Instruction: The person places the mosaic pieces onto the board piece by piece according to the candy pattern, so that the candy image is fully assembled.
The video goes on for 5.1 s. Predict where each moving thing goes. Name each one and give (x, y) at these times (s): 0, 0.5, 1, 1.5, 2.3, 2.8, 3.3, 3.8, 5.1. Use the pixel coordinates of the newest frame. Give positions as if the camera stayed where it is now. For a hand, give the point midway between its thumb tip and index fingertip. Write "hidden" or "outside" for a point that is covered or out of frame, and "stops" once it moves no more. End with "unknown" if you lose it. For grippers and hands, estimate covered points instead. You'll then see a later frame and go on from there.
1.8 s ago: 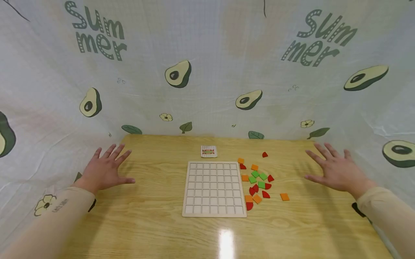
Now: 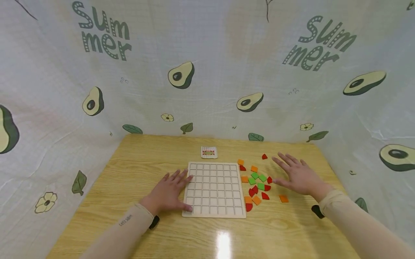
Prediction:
left hand: (192, 194) (193, 201) stops
right hand: (277, 171) (271, 175) (273, 181) (273, 182) (275, 183) (276, 181) (275, 181) (274, 182) (270, 180)

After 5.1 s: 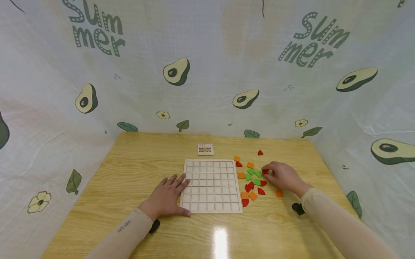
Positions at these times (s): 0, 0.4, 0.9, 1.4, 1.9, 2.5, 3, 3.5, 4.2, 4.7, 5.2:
red quarter-circle mosaic piece: (265, 172) (248, 165) (216, 167) (195, 170) (190, 172) (188, 175) stops
right hand: (266, 176) (249, 169) (215, 171) (194, 173) (188, 176) (187, 177) (198, 171) (247, 169) (265, 183) stops

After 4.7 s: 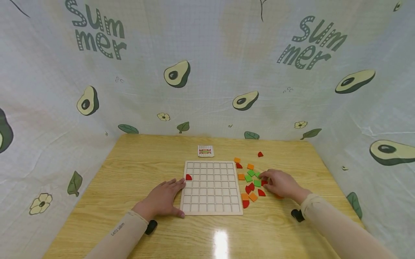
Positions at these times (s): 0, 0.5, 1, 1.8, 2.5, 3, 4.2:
red quarter-circle mosaic piece: (264, 183) (265, 182) (265, 183) (266, 182) (265, 184) (266, 184) (205, 171)
right hand: (265, 185) (267, 184) (268, 186) (267, 185) (269, 186) (270, 186) (206, 173)

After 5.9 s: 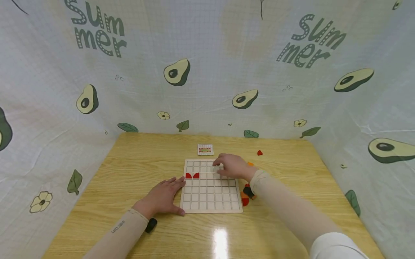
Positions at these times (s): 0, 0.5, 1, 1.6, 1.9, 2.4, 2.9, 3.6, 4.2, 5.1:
orange square mosaic piece: (250, 164) (250, 164) (250, 164) (250, 164) (251, 164) (253, 165) (254, 165) (226, 168) (204, 176) (203, 176)
right hand: (217, 171) (261, 173) (256, 166) (254, 165) (254, 166) (256, 166) (257, 166) (227, 169) (204, 176) (203, 177)

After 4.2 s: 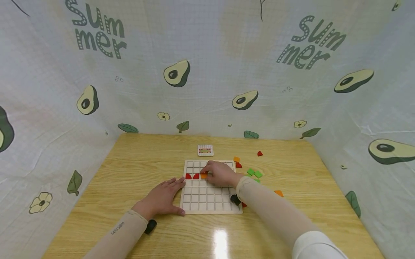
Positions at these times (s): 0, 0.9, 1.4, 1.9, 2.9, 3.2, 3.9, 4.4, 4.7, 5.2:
orange square mosaic piece: (237, 159) (237, 159) (237, 159) (237, 159) (237, 159) (238, 159) (241, 159) (244, 162) (236, 164) (217, 171)
right hand: (204, 177) (203, 178) (207, 174) (228, 163) (239, 160) (240, 160) (244, 162) (246, 163) (239, 166) (219, 172)

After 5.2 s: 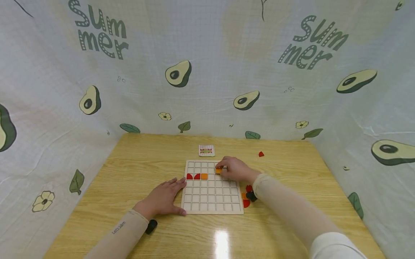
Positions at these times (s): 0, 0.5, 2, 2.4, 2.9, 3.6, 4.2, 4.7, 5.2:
orange square mosaic piece: (219, 171) (211, 176) stops
red quarter-circle mosaic piece: (239, 166) (239, 166) (239, 166) (239, 166) (239, 166) (240, 166) (240, 164) (223, 173) (219, 175)
right hand: (220, 172) (211, 177) (236, 168) (241, 167) (240, 168) (240, 169) (239, 168) (223, 176) (218, 178)

